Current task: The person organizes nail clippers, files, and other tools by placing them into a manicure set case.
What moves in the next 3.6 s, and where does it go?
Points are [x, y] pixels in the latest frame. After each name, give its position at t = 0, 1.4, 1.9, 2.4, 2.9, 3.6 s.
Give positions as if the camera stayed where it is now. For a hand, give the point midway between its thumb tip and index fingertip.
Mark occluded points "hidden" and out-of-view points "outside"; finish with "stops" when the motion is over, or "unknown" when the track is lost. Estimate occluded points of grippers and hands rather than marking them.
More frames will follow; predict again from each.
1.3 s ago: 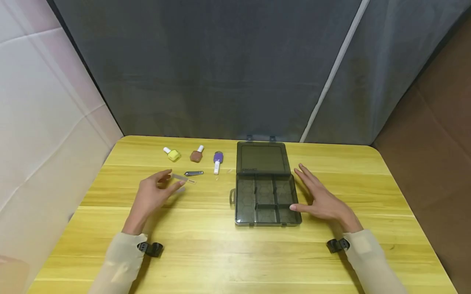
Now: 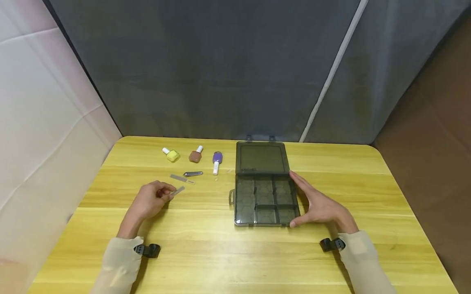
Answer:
translucent glass nail file: [177, 192] [189, 191] [200, 188] [213, 183] [224, 180] [245, 175]
left hand: [165, 193] [175, 193] [186, 190] [200, 185] [211, 182] [231, 179]

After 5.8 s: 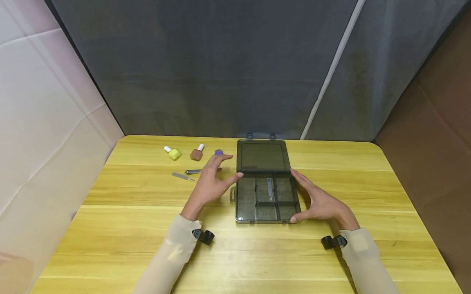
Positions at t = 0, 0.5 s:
left hand: [227, 165] [204, 160]

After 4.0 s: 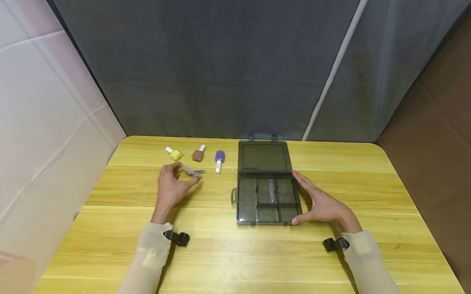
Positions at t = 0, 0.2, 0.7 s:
translucent glass nail file: [189, 171] [192, 169] [203, 170]
left hand: [182, 171] [186, 170] [194, 170]

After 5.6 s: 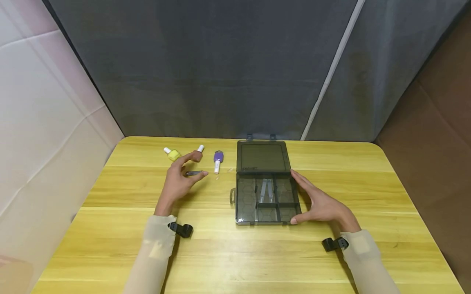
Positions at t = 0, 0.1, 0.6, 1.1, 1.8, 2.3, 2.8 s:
metal nail clipper: [194, 173] [194, 173] [195, 172] [196, 175] [200, 176] [208, 173] [219, 173]
left hand: [193, 163] [191, 163] [183, 170] [187, 175] [189, 176] [197, 174] [208, 176]

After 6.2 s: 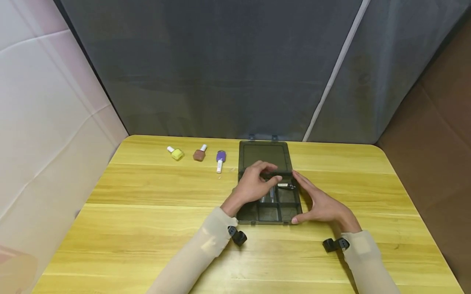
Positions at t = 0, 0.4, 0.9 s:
left hand: [268, 172] [263, 169] [247, 166]

